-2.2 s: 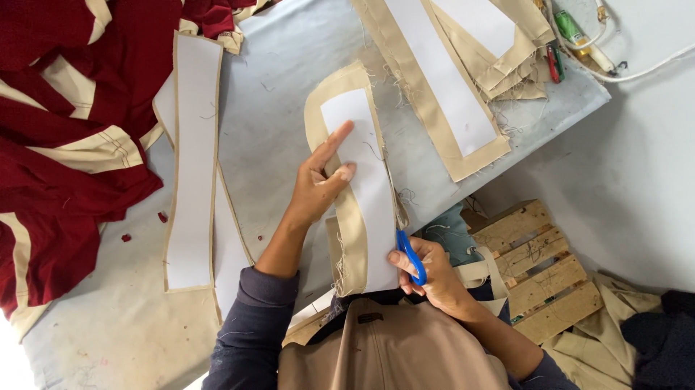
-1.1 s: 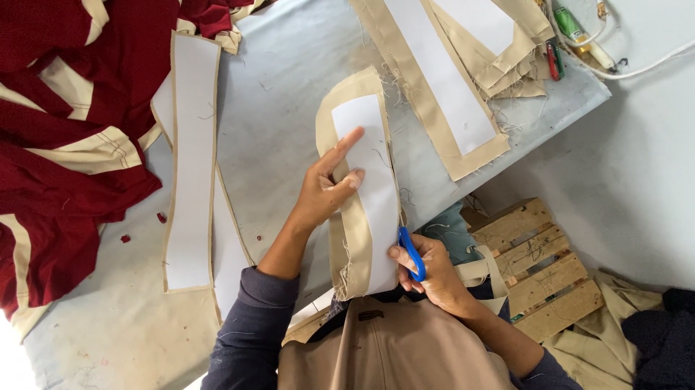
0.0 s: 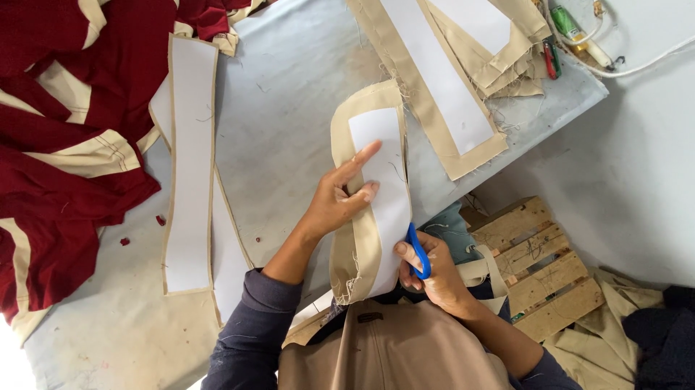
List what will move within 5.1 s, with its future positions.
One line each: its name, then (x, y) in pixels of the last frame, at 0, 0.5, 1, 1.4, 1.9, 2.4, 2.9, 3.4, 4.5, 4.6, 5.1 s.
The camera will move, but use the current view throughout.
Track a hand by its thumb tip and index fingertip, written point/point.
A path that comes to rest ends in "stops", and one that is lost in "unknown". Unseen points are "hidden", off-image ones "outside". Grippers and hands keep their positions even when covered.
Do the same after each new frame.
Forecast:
beige fabric strip with white interfacing: (379, 195) (378, 198) (381, 202) (386, 206) (376, 204) (379, 221) (379, 223) (378, 223) (383, 232) stops
left hand: (373, 188)/(377, 144) (373, 191)/(378, 146) (375, 193)/(382, 149) (376, 199)/(384, 159) (360, 178)/(359, 145) (370, 186)/(369, 140) (370, 187)/(370, 142) (370, 187)/(370, 142) (374, 198)/(380, 158) (376, 197)/(382, 155) (375, 199)/(382, 162)

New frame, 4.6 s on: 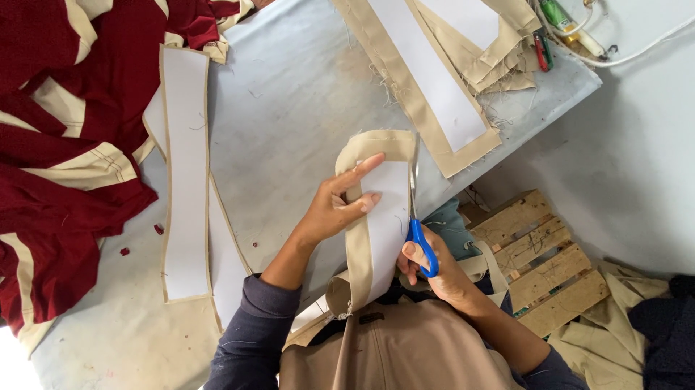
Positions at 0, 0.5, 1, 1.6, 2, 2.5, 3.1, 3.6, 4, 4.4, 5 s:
blue-handled scissors: (414, 212) (415, 213) (414, 213) (443, 202) (562, 191) (466, 147) (501, 158) (441, 167) (397, 192) (396, 201) (398, 195)
beige fabric strip with white interfacing: (380, 230) (382, 232) (381, 231) (384, 257) (451, 244) (249, 166) (238, 168) (237, 161) (239, 152) (255, 154) (270, 159)
left hand: (371, 194)/(375, 152) (371, 197)/(377, 159) (372, 198)/(378, 159) (395, 235)/(411, 197) (384, 296)/(397, 267) (226, 153)/(225, 136) (308, 198)/(310, 183) (307, 136)/(320, 138) (319, 134)/(334, 136) (356, 149)/(362, 145) (377, 160)/(373, 146)
right hand: (404, 243)/(399, 244) (402, 240)/(401, 243) (399, 241)/(406, 252) (416, 228)/(424, 238) (505, 202)/(515, 187) (428, 171)/(428, 192) (456, 185)/(451, 198) (408, 195)/(418, 198) (384, 237)/(390, 228) (391, 246)/(390, 238) (392, 237)/(390, 232)

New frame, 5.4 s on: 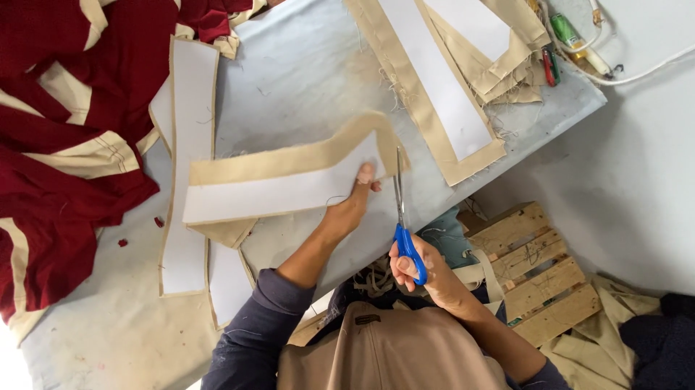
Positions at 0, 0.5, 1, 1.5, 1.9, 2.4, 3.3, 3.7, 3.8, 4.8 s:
blue-handled scissors: (401, 218) (395, 222) (392, 222) (392, 222) (391, 222) (391, 223) (388, 229) (395, 224) stops
left hand: (367, 161)/(379, 182) (353, 167)/(378, 158) (355, 172)/(383, 162) (355, 181)/(379, 172) (356, 181)/(382, 173) (352, 172)/(384, 162) (348, 170)/(382, 163) (359, 178)/(387, 172) (361, 180)/(387, 173) (365, 183)/(370, 182)
right hand: (396, 260)/(392, 254) (391, 268)/(388, 261) (387, 270)/(384, 261) (387, 271)/(384, 260) (384, 268)/(383, 261) (384, 264)/(387, 271) (382, 267)/(387, 274) (389, 267)/(387, 264) (388, 265)/(386, 262) (383, 261)/(388, 270)

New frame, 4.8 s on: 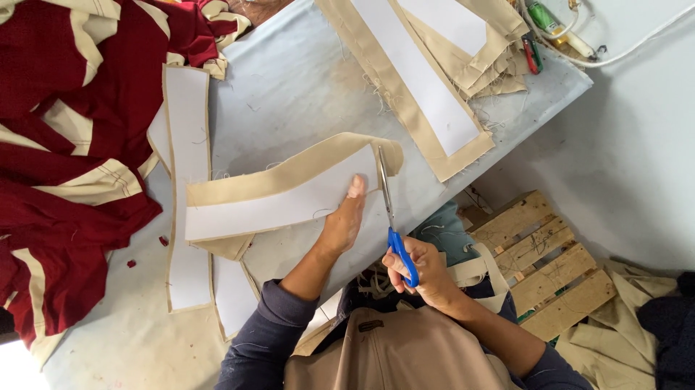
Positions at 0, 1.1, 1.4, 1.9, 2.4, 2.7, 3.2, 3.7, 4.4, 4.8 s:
blue-handled scissors: (391, 219) (396, 219) (402, 215) (402, 217) (394, 216) (376, 217) (390, 231) (381, 228) (378, 233) (390, 228)
beige fabric strip with white interfacing: (280, 202) (286, 203) (291, 205) (291, 204) (274, 182) (255, 123) (319, 119) (255, 29) (297, 106) (311, 120)
left hand: (360, 183)/(365, 181) (378, 195)/(383, 186) (391, 212)/(384, 197) (398, 194)/(386, 198) (335, 183)/(329, 172) (300, 138)/(295, 121) (326, 142)/(318, 127) (227, 20)/(226, 36) (319, 152)/(293, 134) (337, 163)/(327, 135)
right hand: (384, 257)/(389, 265) (384, 256)/(390, 264) (390, 254)/(392, 259) (389, 252)/(393, 260) (382, 250)/(390, 262) (370, 253)/(380, 267) (391, 271)/(400, 280) (381, 270)/(393, 280) (390, 270)/(384, 276) (393, 261)/(391, 268)

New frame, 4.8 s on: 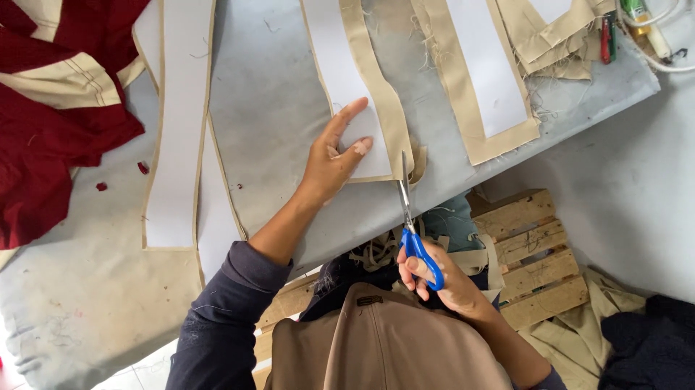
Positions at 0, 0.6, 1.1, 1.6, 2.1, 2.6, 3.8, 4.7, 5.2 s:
blue-handled scissors: (408, 221) (408, 217) (410, 218) (410, 217) (410, 217) (400, 236) (401, 239) (413, 238) (412, 223)
left hand: (369, 139)/(363, 101) (374, 144)/(367, 100) (373, 144)/(367, 99) (371, 141)/(365, 97) (372, 141)/(364, 97) (346, 128)/(349, 89) (341, 129)/(345, 88) (358, 139)/(364, 102) (375, 152)/(376, 114)
right hand: (405, 260)/(400, 263) (403, 254)/(401, 260) (404, 255)/(409, 265) (402, 257)/(410, 268) (400, 257)/(410, 268) (398, 278)/(405, 280) (399, 277)/(404, 284) (414, 283)/(416, 283) (415, 264)/(410, 271)

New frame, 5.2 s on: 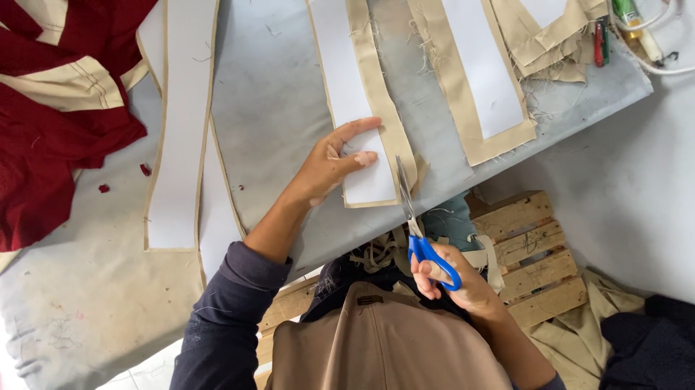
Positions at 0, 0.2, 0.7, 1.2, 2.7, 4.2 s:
blue-handled scissors: (413, 224) (407, 215) (401, 210) (398, 209) (402, 228) (404, 229)
beige fabric strip with white interfacing: (353, 89) (351, 88) (344, 83) (344, 83) (346, 97) (353, 104)
left hand: (376, 155)/(376, 118) (379, 159)/(375, 113) (333, 162)/(305, 113) (312, 171)/(290, 139) (353, 156)/(349, 113) (363, 168)/(362, 124)
right hand: (417, 265)/(411, 272) (411, 255)/(407, 264) (404, 247)/(401, 259) (401, 246)/(398, 258) (399, 266)/(402, 272) (393, 266)/(406, 282)

